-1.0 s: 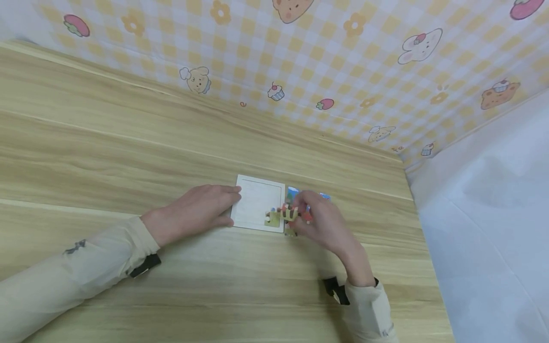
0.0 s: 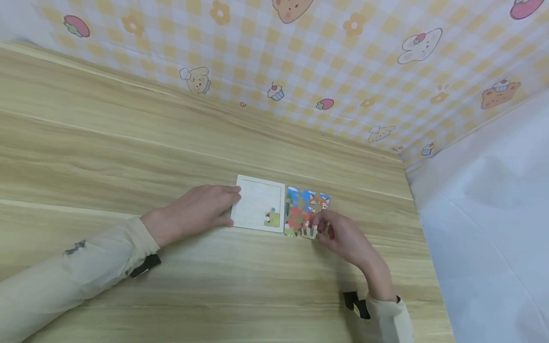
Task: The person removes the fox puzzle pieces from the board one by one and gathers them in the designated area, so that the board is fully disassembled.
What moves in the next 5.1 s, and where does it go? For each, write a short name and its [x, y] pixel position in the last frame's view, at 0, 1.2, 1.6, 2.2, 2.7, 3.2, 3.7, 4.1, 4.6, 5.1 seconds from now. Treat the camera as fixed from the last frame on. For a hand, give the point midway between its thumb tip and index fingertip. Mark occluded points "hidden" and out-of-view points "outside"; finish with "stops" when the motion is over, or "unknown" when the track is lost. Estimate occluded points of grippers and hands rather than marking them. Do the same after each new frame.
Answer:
green corner puzzle piece: [272, 218] [272, 218] [272, 218] [272, 218] [272, 218] [272, 218] [272, 218] [272, 218] [272, 218] [293, 218]
right hand: [313, 233] [312, 234] [312, 234] [313, 233] [283, 228] [271, 222] [271, 222] [271, 222] [272, 222] [293, 221]

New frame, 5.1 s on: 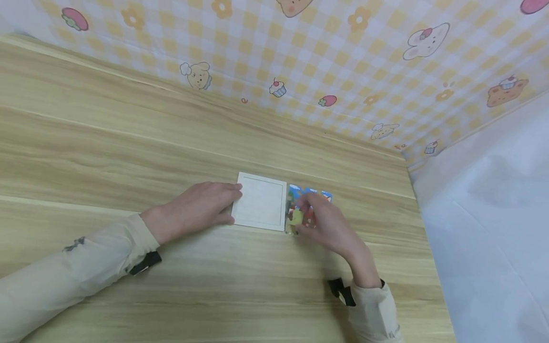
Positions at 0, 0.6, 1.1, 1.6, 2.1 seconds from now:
green corner puzzle piece: [294, 216] [314, 218] [323, 224] [330, 230] [329, 233]
right hand: [294, 220] [315, 221] [324, 227] [332, 233] [330, 238]

